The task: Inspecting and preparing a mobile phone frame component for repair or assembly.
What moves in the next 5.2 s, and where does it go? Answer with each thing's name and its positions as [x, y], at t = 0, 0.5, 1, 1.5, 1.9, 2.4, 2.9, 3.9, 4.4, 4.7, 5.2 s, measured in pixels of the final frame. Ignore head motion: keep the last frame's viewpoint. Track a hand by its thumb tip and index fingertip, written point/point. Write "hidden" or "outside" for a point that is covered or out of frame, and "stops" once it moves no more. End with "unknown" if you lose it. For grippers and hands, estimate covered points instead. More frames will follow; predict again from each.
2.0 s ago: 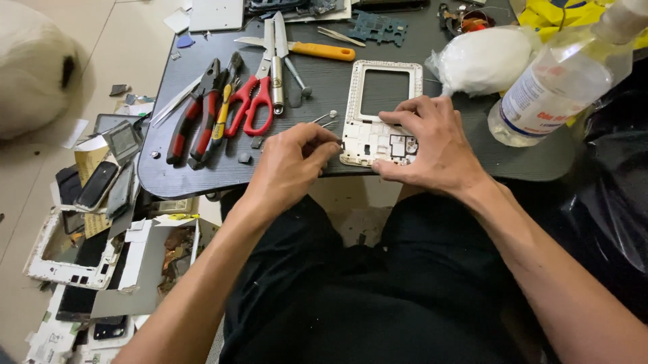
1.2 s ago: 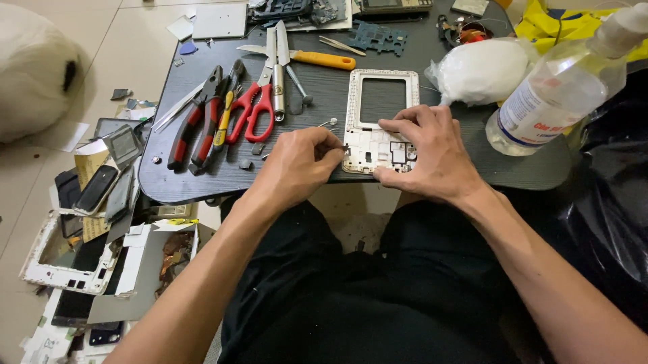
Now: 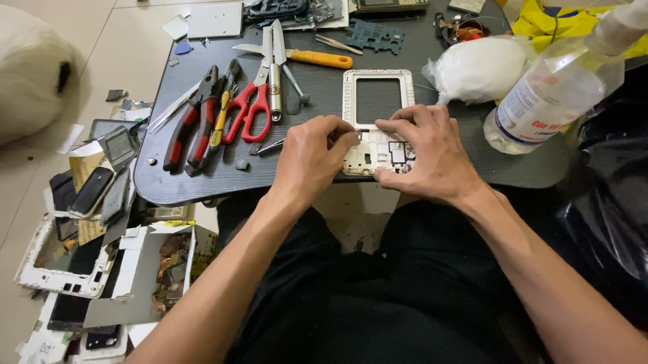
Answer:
left hand: [353, 140]/[354, 136] [348, 140]/[348, 139] [340, 142]/[341, 146] [342, 144]/[342, 146] [343, 143]/[342, 146] [345, 148]/[346, 147] [339, 148]/[340, 146] [338, 145]/[339, 145] [339, 146]/[339, 147] [338, 146]/[339, 147] [335, 141]/[334, 139]

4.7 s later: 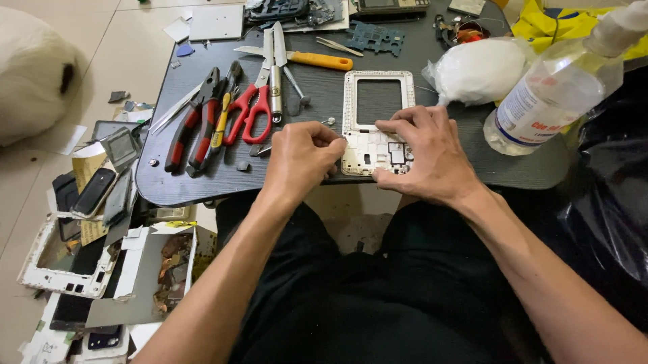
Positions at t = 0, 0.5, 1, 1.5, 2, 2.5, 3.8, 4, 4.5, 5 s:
left hand: [337, 148]/[339, 148] [334, 143]/[334, 141] [342, 141]/[343, 138] [353, 139]/[352, 136] [356, 137]/[357, 136] [357, 139]/[356, 138] [357, 137]/[353, 141] stops
right hand: [369, 176]/[379, 125] [373, 175]/[378, 125] [379, 154]/[385, 120] [364, 167]/[379, 120] stops

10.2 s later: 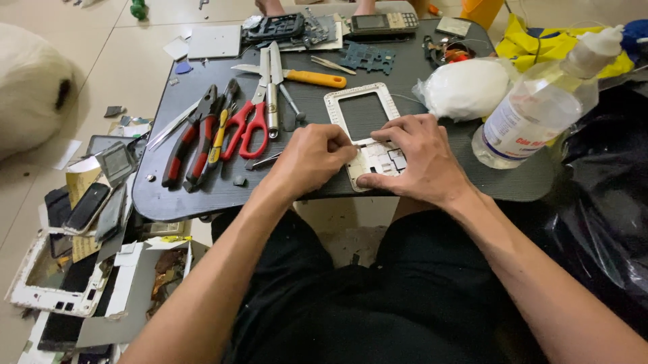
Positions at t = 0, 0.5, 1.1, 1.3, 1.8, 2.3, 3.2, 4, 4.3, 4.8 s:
left hand: [349, 155]/[349, 155] [350, 154]/[349, 154] [347, 150]/[344, 151] [352, 147]/[349, 147] [340, 156]/[343, 151] [346, 150]/[351, 151] [350, 154]/[352, 155] [338, 152]/[337, 148] [333, 148]/[335, 145] [334, 154]/[333, 152]

